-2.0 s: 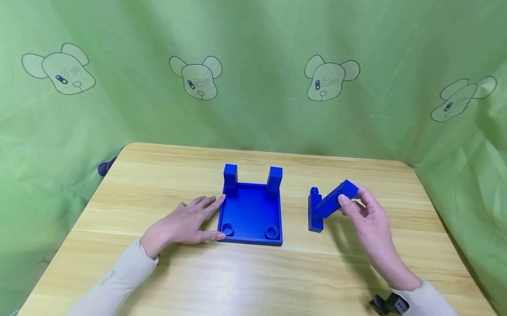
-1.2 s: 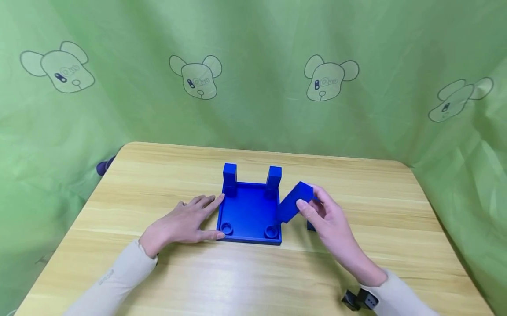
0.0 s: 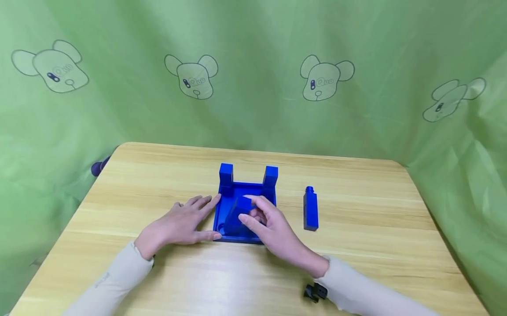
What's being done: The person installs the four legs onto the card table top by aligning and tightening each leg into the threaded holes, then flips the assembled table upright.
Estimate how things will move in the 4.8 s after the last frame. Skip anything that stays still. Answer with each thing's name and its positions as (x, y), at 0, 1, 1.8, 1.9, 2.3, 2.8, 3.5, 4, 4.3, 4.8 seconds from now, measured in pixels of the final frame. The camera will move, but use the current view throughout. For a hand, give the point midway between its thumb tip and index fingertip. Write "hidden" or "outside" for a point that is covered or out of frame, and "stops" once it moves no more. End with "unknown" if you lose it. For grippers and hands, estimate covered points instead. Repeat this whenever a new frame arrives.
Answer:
blue table leg: (237, 216) (223, 218) (224, 218) (223, 217) (223, 218) (224, 218) (221, 218) (225, 217) (226, 217) (222, 219)
right hand: (253, 206) (237, 212) (234, 215) (235, 216) (238, 217) (234, 214) (236, 218) (235, 214) (236, 218) (237, 220)

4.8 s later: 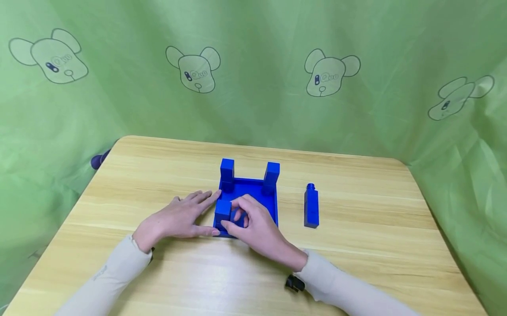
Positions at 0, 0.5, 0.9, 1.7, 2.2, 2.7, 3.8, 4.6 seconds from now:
right hand: (237, 216) (233, 214) (235, 217) (233, 216) (235, 217) (235, 218) (258, 211) (311, 208)

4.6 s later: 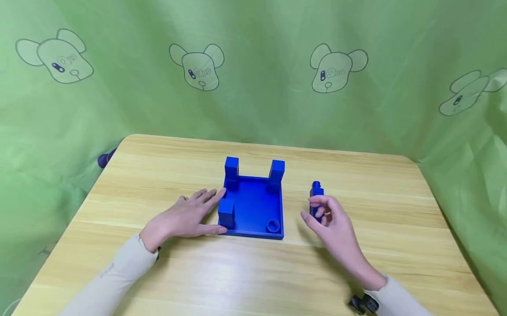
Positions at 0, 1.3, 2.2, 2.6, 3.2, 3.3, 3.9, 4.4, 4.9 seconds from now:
blue table leg: (317, 199) (320, 202) (335, 203) (330, 205) (300, 208) (295, 209) (283, 214) stops
right hand: (317, 207) (340, 214) (355, 196) (346, 197) (319, 200) (314, 202) (299, 208) (294, 211) (289, 212)

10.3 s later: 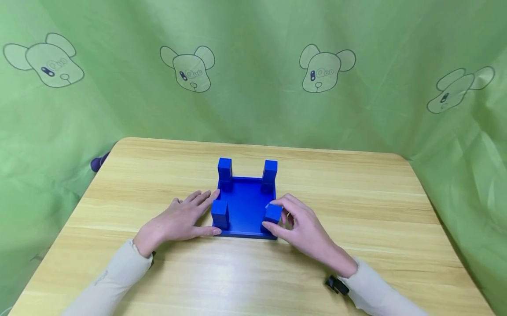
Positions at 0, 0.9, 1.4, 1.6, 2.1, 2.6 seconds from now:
right hand: (276, 216) (281, 218) (280, 216) (284, 218) (292, 198) unknown

